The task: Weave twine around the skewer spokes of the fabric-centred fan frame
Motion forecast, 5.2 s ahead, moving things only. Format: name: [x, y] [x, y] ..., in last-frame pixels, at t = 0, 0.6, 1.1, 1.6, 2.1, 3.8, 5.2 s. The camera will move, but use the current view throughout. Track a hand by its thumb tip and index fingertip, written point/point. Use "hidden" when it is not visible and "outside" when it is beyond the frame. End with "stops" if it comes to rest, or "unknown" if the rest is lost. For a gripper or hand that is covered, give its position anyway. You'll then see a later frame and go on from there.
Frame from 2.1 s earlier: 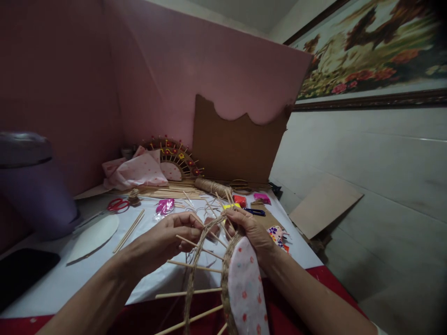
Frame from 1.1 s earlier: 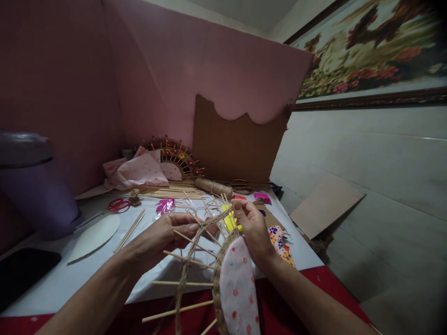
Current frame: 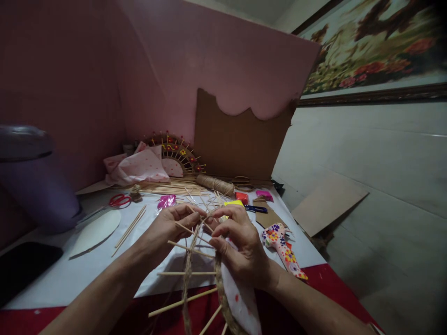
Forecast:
fan frame with skewer spokes and pink fabric centre: [228, 288] [221, 289] [220, 288] [220, 290] [219, 290] [217, 274] [222, 277]
left hand: [204, 214]/[206, 217] [204, 213]/[209, 218] [203, 212]/[205, 220] [203, 213]/[201, 223] [206, 216]/[205, 225] [203, 215]/[197, 218] [202, 218]/[196, 219]
right hand: [215, 241]/[213, 240] [221, 237]/[209, 231] stops

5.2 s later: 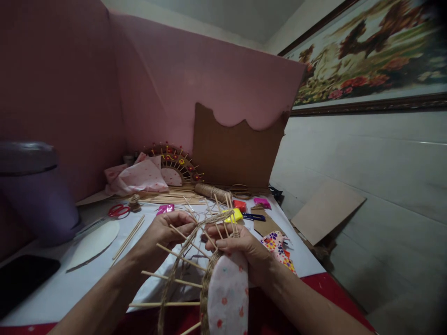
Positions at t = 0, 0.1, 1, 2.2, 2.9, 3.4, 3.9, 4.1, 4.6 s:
fan frame with skewer spokes and pink fabric centre: [219, 287] [220, 286] [220, 287] [225, 289] [226, 286] [226, 280] [226, 278] stops
jute twine strand: [197, 226] [197, 226] [199, 228] [197, 235] [191, 231] [186, 227] [188, 229] [183, 219] [186, 230]
left hand: [200, 226]/[194, 228] [200, 226]/[194, 228] [201, 229]/[197, 229] [201, 249]/[196, 245] [194, 228]/[182, 237] [184, 228]/[181, 228] [187, 235]/[187, 231] [182, 221]/[180, 221] [185, 232]/[183, 232]
right hand: [217, 246]/[210, 233] [219, 245]/[209, 234] [231, 243]/[208, 233] [238, 245]/[208, 237] [248, 234]/[227, 231] [247, 227]/[226, 220] [250, 223]/[229, 218] [249, 223]/[231, 221] [253, 221]/[234, 217]

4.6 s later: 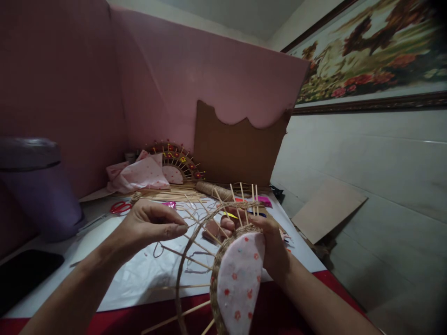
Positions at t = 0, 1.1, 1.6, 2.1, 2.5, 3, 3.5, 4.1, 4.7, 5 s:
fan frame with skewer spokes and pink fabric centre: [230, 272] [233, 271] [235, 267] [235, 263] [234, 260] [234, 259] [237, 251] stops
jute twine strand: [189, 226] [196, 241] [196, 232] [196, 227] [194, 218] [202, 227] [197, 219] [196, 223] [202, 231] [200, 230]
left hand: [188, 228]/[185, 229] [193, 246]/[192, 247] [196, 233]/[192, 242] [197, 227]/[194, 231] [192, 219]/[191, 224] [199, 231]/[202, 236] [197, 224]/[201, 227] [197, 225]/[197, 228] [201, 235]/[207, 236] [199, 237]/[207, 233]
right hand: [255, 218]/[236, 214] [258, 214]/[240, 224] [260, 208]/[239, 210] [256, 204]/[242, 205] [254, 203]/[244, 208] [257, 200]/[243, 211] [267, 193]/[248, 207] [272, 191]/[251, 201] [275, 191]/[250, 205] [270, 192]/[245, 196]

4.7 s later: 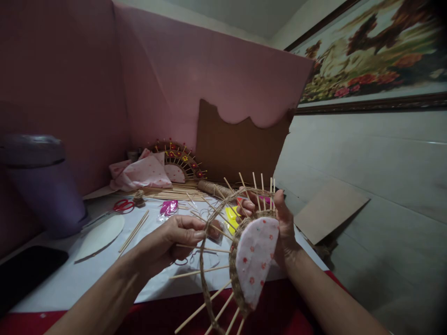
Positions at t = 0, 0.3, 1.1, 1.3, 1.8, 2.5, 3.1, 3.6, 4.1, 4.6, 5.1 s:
fan frame with skewer spokes and pink fabric centre: [245, 254] [243, 253] [234, 226] [237, 224] [239, 223] [241, 219] [243, 216] [250, 213] [244, 217] [251, 214] [257, 207]
jute twine strand: [206, 230] [204, 228] [199, 216] [200, 212] [203, 221] [210, 220] [209, 225] [215, 226] [214, 225] [221, 231] [224, 230]
left hand: [205, 234]/[211, 235] [203, 235]/[211, 232] [199, 218]/[202, 218] [198, 215]/[199, 218] [206, 226]/[201, 226] [207, 228]/[217, 225] [207, 228]/[213, 231] [211, 231]/[218, 232] [217, 228]/[221, 231] [222, 235]/[225, 235] [221, 235]/[228, 236]
right hand: [279, 190]/[254, 204] [273, 192]/[248, 196] [241, 212]/[236, 216] [242, 212]/[237, 214] [244, 210]/[238, 211] unknown

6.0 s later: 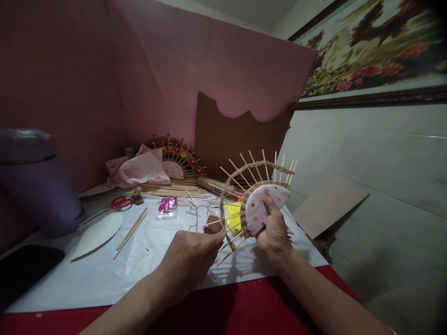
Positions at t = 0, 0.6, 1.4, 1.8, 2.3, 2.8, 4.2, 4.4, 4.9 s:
fan frame with skewer spokes and pink fabric centre: [257, 202] [260, 202] [252, 209] [257, 205] [266, 199] stops
jute twine strand: [224, 235] [227, 234] [226, 239] [229, 243] [231, 242] [228, 246] [231, 241] stops
left hand: [216, 243]/[229, 239] [217, 242]/[227, 241] [224, 244]/[229, 250] [227, 249]/[232, 254] [224, 253]/[227, 262] [220, 254]/[224, 259] [225, 249]/[234, 248] [223, 247]/[235, 246] [224, 253]/[238, 250]
right hand: [263, 193]/[261, 196] [267, 191]/[263, 194] [256, 194]/[249, 196] [263, 194]/[258, 194] [274, 187]/[268, 190] [274, 187]/[270, 188] [273, 190]/[267, 189] stops

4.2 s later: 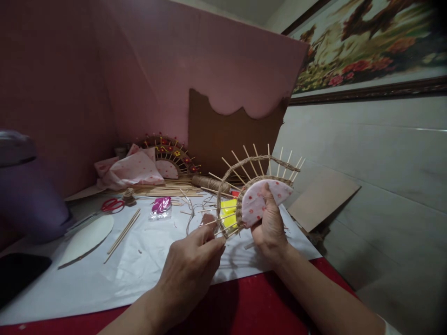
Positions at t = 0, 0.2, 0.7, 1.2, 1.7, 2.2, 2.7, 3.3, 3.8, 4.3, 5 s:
jute twine strand: [225, 239] [225, 239] [225, 240] [225, 240] [226, 240] [226, 241] [225, 241] [226, 242] [221, 249] [215, 251] [220, 251]
left hand: [218, 248]/[228, 247] [217, 246]/[229, 245] [217, 253]/[231, 248] [216, 251]/[232, 249] [217, 251]/[232, 249] [218, 254]/[232, 249] [217, 253]/[231, 247] [218, 254]/[231, 248] [217, 255]/[228, 261] [210, 255]/[215, 271] [217, 260]/[223, 272]

